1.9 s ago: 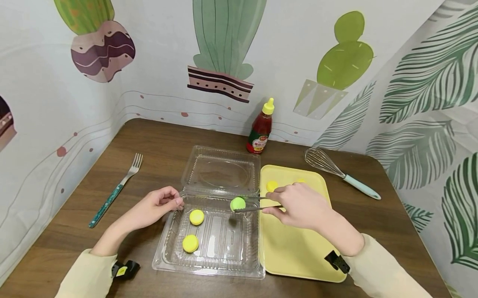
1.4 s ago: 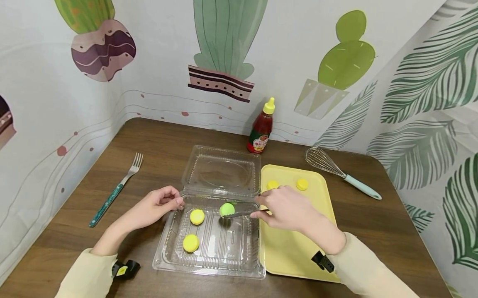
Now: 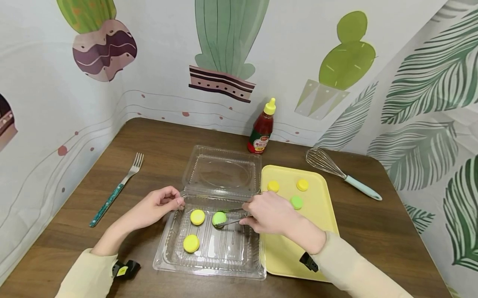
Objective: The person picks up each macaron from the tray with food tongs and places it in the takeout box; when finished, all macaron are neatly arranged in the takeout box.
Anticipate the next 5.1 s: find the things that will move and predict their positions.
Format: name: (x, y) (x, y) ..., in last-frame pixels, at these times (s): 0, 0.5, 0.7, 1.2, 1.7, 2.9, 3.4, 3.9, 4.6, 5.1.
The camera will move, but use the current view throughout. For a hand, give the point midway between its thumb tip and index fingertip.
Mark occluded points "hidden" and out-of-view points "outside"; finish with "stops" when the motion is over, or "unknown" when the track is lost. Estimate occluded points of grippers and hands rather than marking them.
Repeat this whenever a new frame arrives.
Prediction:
metal food tongs: (238, 216) (238, 216) (238, 216) (241, 213) (251, 207) (306, 195) (313, 200) (317, 205) stops
right hand: (248, 222) (248, 222) (248, 222) (248, 217) (257, 209) (311, 201) (320, 208) (323, 213) stops

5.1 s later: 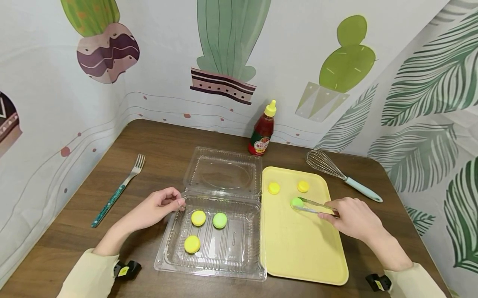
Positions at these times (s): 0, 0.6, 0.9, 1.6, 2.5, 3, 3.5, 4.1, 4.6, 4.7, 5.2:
metal food tongs: (317, 207) (318, 205) (316, 203) (307, 198) (276, 200) (261, 209) (251, 219) (240, 231) (236, 237) stops
green macaron: (298, 203) (298, 200) (296, 198) (284, 194) (254, 199) (239, 210) (229, 221) (219, 237) (217, 242) stops
right hand: (324, 215) (329, 216) (329, 213) (316, 206) (285, 204) (270, 213) (259, 222) (251, 236) (247, 240) stops

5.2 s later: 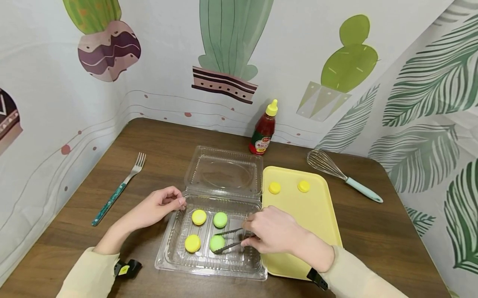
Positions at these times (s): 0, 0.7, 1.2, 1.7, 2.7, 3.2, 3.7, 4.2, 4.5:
metal food tongs: (236, 237) (238, 236) (243, 228) (256, 214) (294, 186) (312, 183) (318, 184) (321, 188) (322, 189)
right hand: (246, 239) (246, 237) (252, 230) (263, 217) (303, 195) (317, 189) (327, 192) stops

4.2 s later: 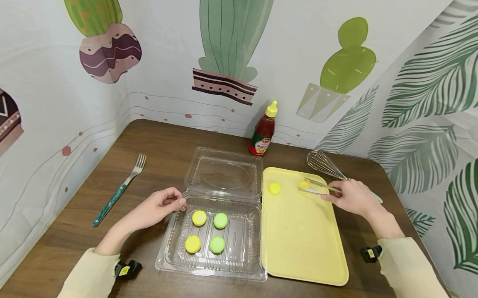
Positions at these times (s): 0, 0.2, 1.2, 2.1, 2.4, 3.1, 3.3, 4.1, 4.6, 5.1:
metal food tongs: (321, 189) (322, 189) (323, 190) (321, 187) (314, 187) (296, 194) (291, 197) (270, 210) (262, 215) (257, 219)
yellow macaron: (304, 187) (304, 187) (305, 186) (303, 183) (295, 183) (276, 191) (271, 194) (250, 210) (244, 217) (241, 220)
right hand: (327, 194) (327, 195) (326, 194) (326, 193) (321, 193) (309, 203) (304, 205) (279, 215) (272, 222) (271, 227)

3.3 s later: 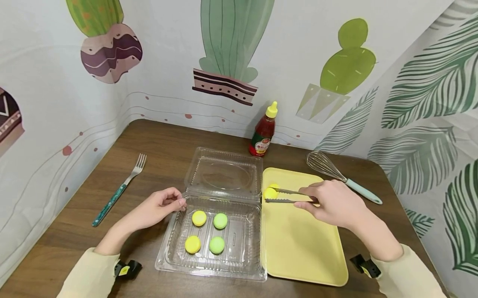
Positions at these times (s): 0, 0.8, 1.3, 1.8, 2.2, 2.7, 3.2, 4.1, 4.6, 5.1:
metal food tongs: (291, 197) (270, 210) (262, 216) (257, 219) stops
yellow macaron: (270, 195) (249, 210) (243, 217) (241, 220) stops
right hand: (303, 205) (279, 215) (272, 222) (270, 227) (270, 228) (268, 227) stops

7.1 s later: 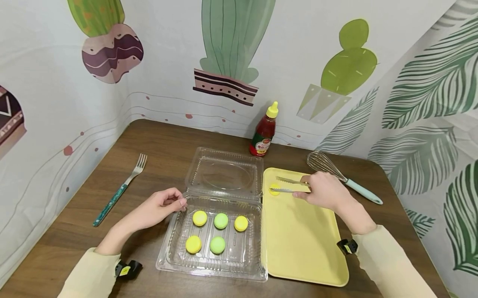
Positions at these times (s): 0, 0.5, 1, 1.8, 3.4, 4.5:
metal food tongs: (292, 187) (292, 188) (291, 189) (293, 188) (282, 202) (263, 230)
yellow macaron: (275, 190) (275, 190) (276, 188) (277, 187) (260, 201) (243, 233)
right hand: (300, 193) (300, 197) (300, 197) (303, 197) (293, 211) (273, 237)

